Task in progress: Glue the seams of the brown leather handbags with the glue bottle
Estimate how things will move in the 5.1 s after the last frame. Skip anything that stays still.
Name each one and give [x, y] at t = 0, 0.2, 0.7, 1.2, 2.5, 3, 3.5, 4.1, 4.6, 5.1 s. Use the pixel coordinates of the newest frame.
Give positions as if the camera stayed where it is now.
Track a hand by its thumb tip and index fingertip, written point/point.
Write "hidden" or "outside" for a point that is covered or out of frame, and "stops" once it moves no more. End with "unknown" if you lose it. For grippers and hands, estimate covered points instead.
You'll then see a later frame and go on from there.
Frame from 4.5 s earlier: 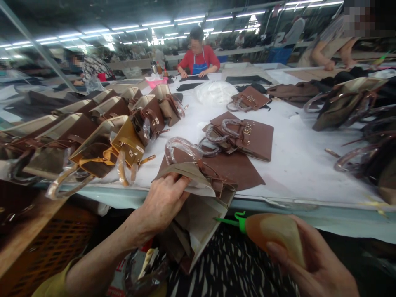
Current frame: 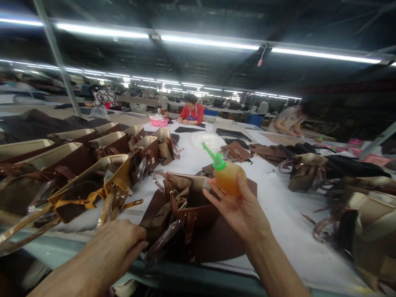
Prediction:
glue bottle with green nozzle: [230, 177] [230, 177] [223, 183] [229, 185] [232, 185] [241, 187] [333, 235] [329, 262] [314, 255] [312, 268]
brown leather handbag with beige lining: hidden [179, 213] [187, 228] [188, 232] [190, 228] [192, 230] [191, 239] [178, 259] [174, 261] [178, 262]
right hand: [239, 172]/[227, 171] [241, 173]/[230, 172] [239, 175]/[226, 175] [241, 178]/[227, 176] [239, 180]/[232, 176] [250, 183]/[240, 180] [338, 244]/[321, 222] [332, 274]/[344, 241] [318, 266]/[331, 239] [315, 283]/[331, 252]

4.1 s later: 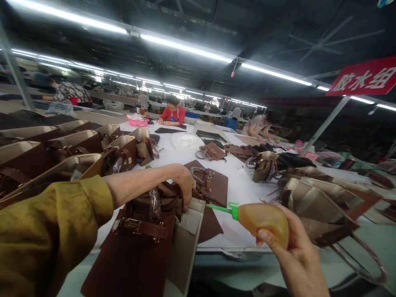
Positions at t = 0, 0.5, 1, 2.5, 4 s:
glue bottle with green nozzle: [261, 221] [253, 218] [253, 229] [251, 226] [235, 260]
brown leather handbag with beige lining: [152, 243] [148, 245] [152, 246] [159, 241] [160, 235]
right hand: [260, 227]/[271, 206] [253, 224]/[265, 206] [253, 238]/[265, 216] [251, 229]/[258, 214] [236, 268]/[242, 245]

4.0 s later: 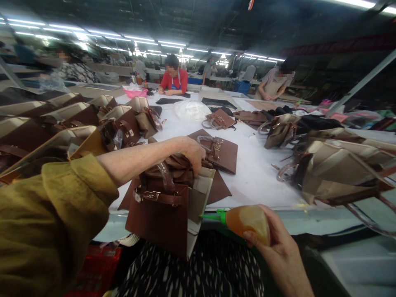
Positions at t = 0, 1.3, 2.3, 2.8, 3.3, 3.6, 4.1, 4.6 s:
glue bottle with green nozzle: [246, 221] [234, 196] [221, 182] [220, 187] [219, 193] [220, 195] [219, 195] [219, 199]
brown leather handbag with beige lining: [168, 200] [163, 174] [156, 179] [147, 184] [145, 194] [144, 196] [144, 200] [144, 200]
left hand: [197, 177]/[194, 170] [187, 159]/[186, 158] [184, 166]/[181, 162] [179, 178]/[179, 171] [173, 194]/[177, 181] [170, 196]/[175, 184] [168, 200]/[173, 187] [168, 201]/[174, 187]
right hand: [247, 228]/[254, 208] [236, 197]/[237, 190] [222, 182]/[228, 176] [221, 187]/[226, 182] [220, 192]/[224, 188] [221, 195]/[225, 191] [219, 194]/[225, 189] [219, 198]/[224, 193]

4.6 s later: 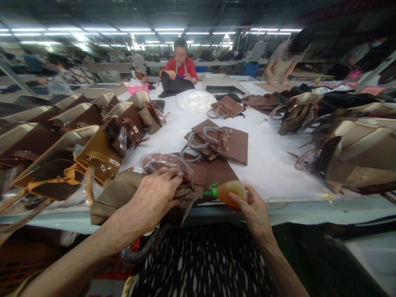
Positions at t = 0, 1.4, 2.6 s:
glue bottle with green nozzle: [231, 193] [235, 220] [231, 225]
right hand: [231, 193]/[236, 186] [237, 219]/[234, 213] [232, 223]/[230, 219]

